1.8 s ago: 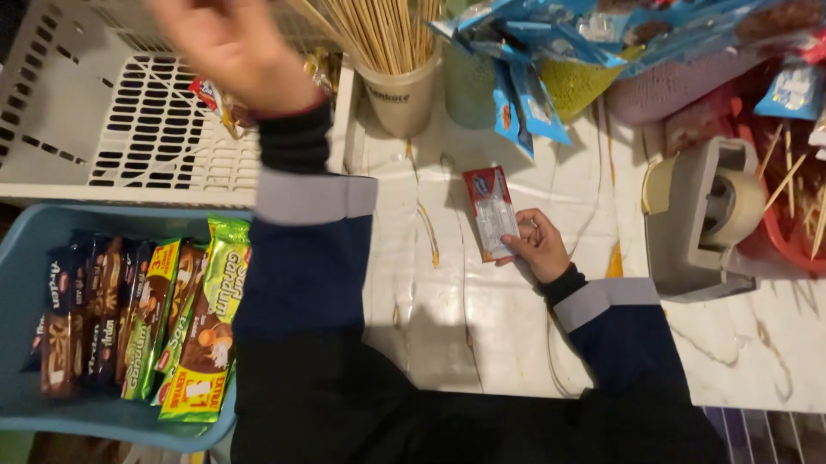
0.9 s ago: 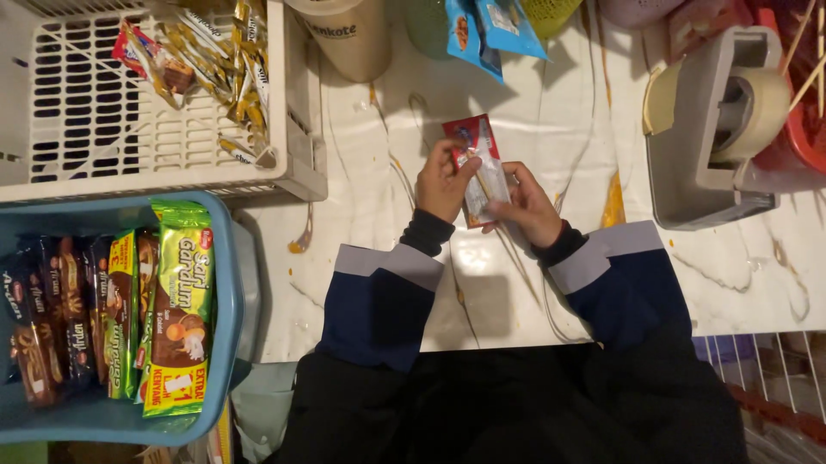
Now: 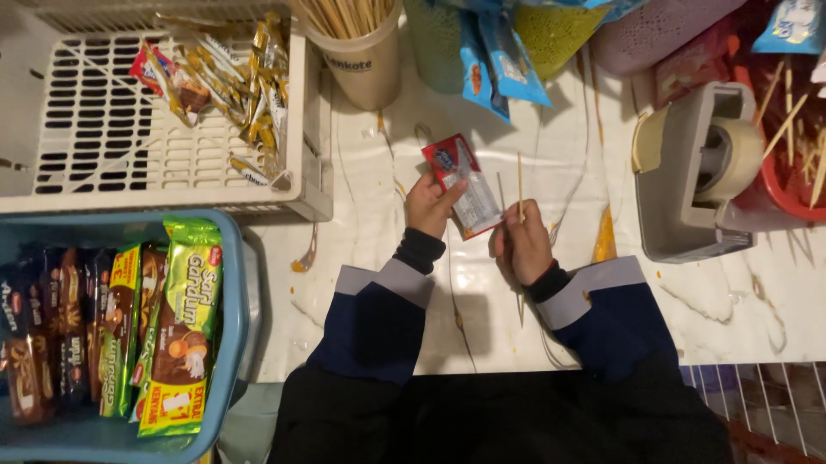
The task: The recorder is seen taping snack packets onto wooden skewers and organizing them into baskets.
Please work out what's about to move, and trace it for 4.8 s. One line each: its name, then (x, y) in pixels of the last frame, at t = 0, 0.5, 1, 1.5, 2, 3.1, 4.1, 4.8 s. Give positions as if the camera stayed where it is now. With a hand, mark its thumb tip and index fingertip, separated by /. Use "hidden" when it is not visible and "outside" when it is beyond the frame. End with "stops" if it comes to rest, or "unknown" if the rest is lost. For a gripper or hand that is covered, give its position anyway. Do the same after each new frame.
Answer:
red and white chocolate snack packet: (462, 186) (467, 193) (460, 182) (461, 185) (464, 187) (461, 185) (471, 184) (484, 191)
wooden skewer: (520, 219) (481, 238) (476, 235) (482, 250) (485, 249) (476, 251) (483, 251) (490, 256)
piece of clear tape: hidden hidden hidden hidden hidden (706, 249) (551, 230) (509, 242)
left hand: (464, 184)/(457, 166) (470, 199)/(464, 175) (453, 186)/(449, 165) (455, 188)/(450, 165) (460, 187)/(455, 164) (453, 185)/(451, 162) (466, 181)/(468, 157) (489, 199)/(482, 166)
right hand: (512, 220)/(505, 212) (478, 233)/(476, 253) (480, 236)/(478, 255) (725, 228)/(739, 222) (757, 212)/(743, 213) (726, 249)/(697, 265) (524, 267)/(551, 235) (513, 252)/(515, 239)

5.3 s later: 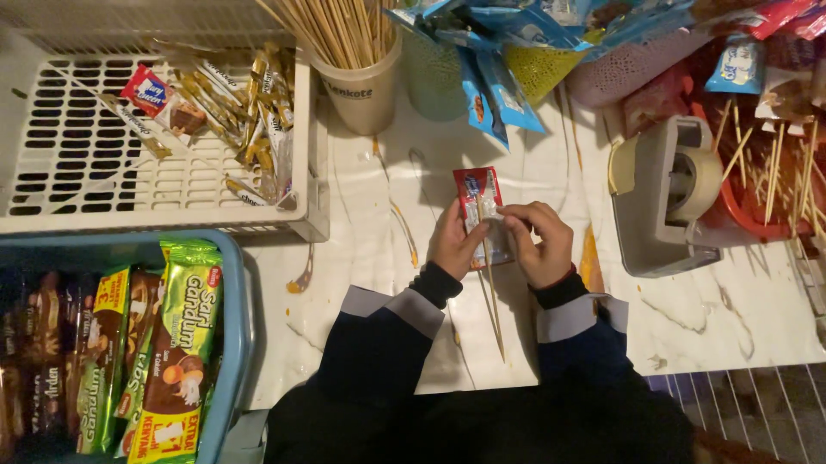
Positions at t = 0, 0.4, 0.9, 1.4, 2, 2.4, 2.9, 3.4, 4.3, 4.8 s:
red and white chocolate snack packet: (481, 217) (481, 218) (483, 220) (482, 222) (476, 216) (472, 226) (469, 229) (436, 209) (447, 192) (430, 187)
wooden skewer: (490, 281) (491, 282) (492, 283) (492, 287) (487, 283) (472, 291) (469, 292) (460, 242) (461, 225) (465, 248)
left hand: (486, 225)/(474, 192) (485, 228)/(471, 193) (485, 230)/(472, 195) (488, 240)/(473, 194) (483, 235)/(463, 191) (466, 211)/(471, 200) (464, 213)/(472, 206) (422, 202)/(428, 197) (433, 200)/(422, 176) (441, 201)/(434, 181)
right hand: (510, 219)/(505, 210) (493, 206)/(512, 171) (484, 204)/(501, 175) (484, 205)/(506, 187) (478, 204)/(507, 196) (474, 215)/(482, 215) (476, 220)/(473, 215) (467, 228)/(476, 214) (467, 236)/(470, 217) (461, 249)/(465, 207)

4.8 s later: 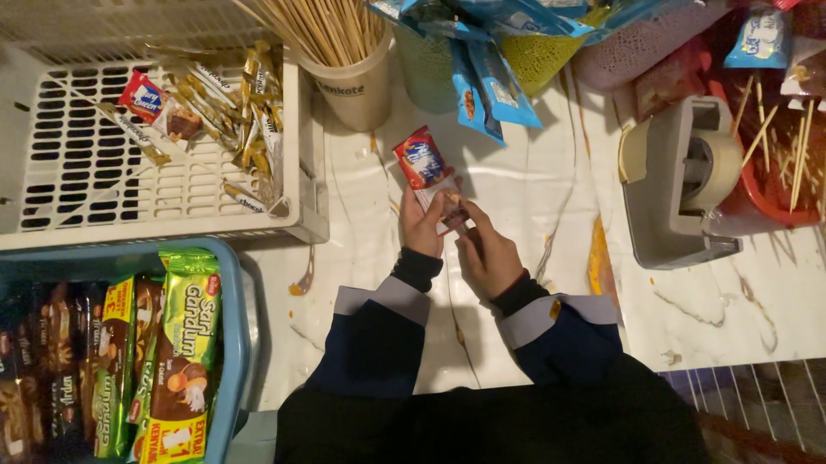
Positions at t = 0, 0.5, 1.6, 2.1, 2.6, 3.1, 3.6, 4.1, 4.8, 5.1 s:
red and white chocolate snack packet: (430, 179) (506, 168) (797, 50) (803, 45) (785, 71) (779, 63) (768, 54) stops
wooden skewer: (466, 241) (531, 232) hidden hidden (785, 149) (783, 142) hidden hidden hidden hidden
blue snack packet on a skewer: (759, 39) (759, 39) (759, 39) (759, 39) (759, 39) (759, 39) (759, 39) (733, 51) (731, 38) (711, 48)
left hand: (442, 193)/(434, 173) (447, 197)/(435, 166) (447, 195)/(453, 180) stops
right hand: (461, 243)/(464, 200) (524, 223)/(534, 189) (739, 117)/(800, 90) (762, 126)/(811, 90) (758, 187)/(766, 163) (782, 181)/(802, 157) (746, 227)/(752, 227) (722, 226)/(720, 217) (751, 200)/(763, 190) (758, 187)/(771, 180)

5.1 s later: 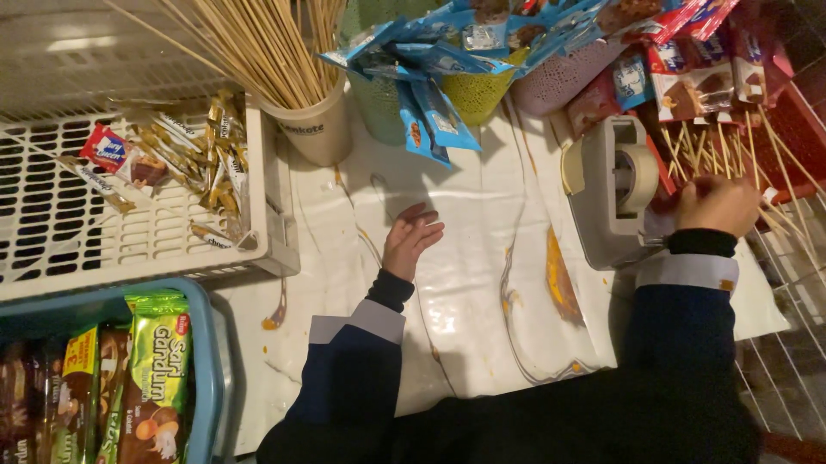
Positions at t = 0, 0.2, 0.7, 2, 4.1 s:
left hand: (419, 220)/(423, 205) (420, 220)/(424, 205) (419, 221)/(421, 205) (181, 174)/(165, 168) unknown
right hand: (691, 194)/(701, 187) (691, 182)/(701, 178) (696, 211)/(699, 208) (435, 256)/(435, 254) (442, 252)/(439, 250)

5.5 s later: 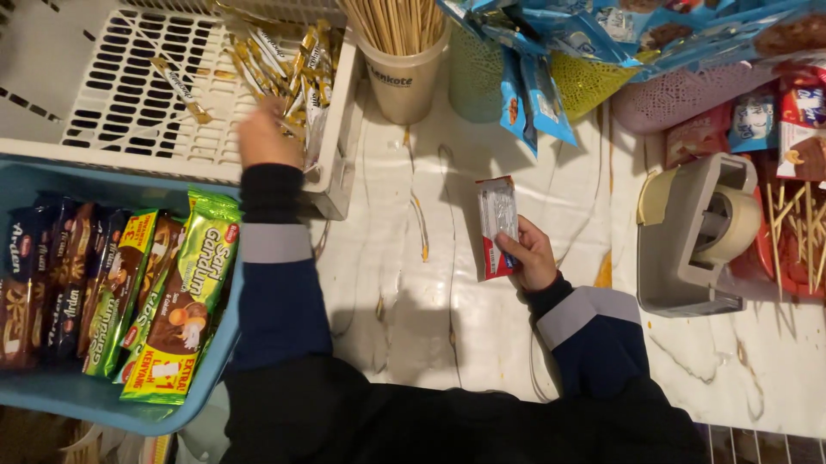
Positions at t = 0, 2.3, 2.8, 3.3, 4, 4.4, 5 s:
left hand: (276, 124)/(280, 102) (351, 85)/(354, 82) unknown
right hand: (502, 234)/(494, 215) (506, 244)/(500, 223) (507, 244)/(501, 225) (510, 246)/(506, 222) (516, 238)/(507, 216) (507, 243)/(512, 226) (512, 244)/(514, 241)

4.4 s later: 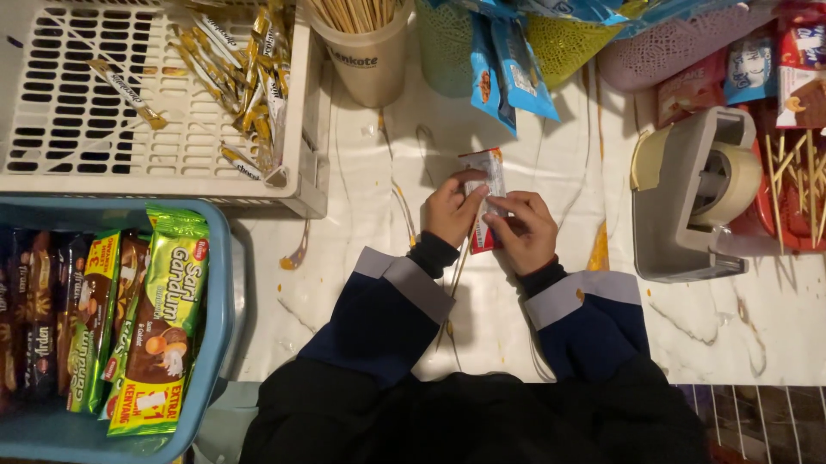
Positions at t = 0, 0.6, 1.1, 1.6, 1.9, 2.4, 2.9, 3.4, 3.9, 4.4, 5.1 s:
wooden skewer: (460, 264) (461, 265) (460, 264) (466, 271) (478, 268) (503, 251) (504, 263) (494, 260) (499, 259) (489, 262) (494, 257)
left hand: (483, 190)/(481, 175) (483, 193)/(481, 174) (482, 193)/(477, 173) (486, 194)/(470, 163) (481, 192)/(461, 158) (489, 204)/(468, 158) (485, 204)/(479, 184) (487, 198)/(488, 184) (488, 197)/(494, 199) (481, 195)/(488, 191) (485, 189)/(492, 179)
right hand: (491, 216)/(495, 198) (496, 217)/(498, 214) (495, 220)/(494, 219) (484, 228)/(492, 218) (478, 234)/(486, 227) (502, 215)/(500, 217) (494, 219)/(501, 226) (487, 225)/(501, 233) (494, 229)/(501, 231) (702, 245)/(711, 248) (748, 228)/(737, 237)

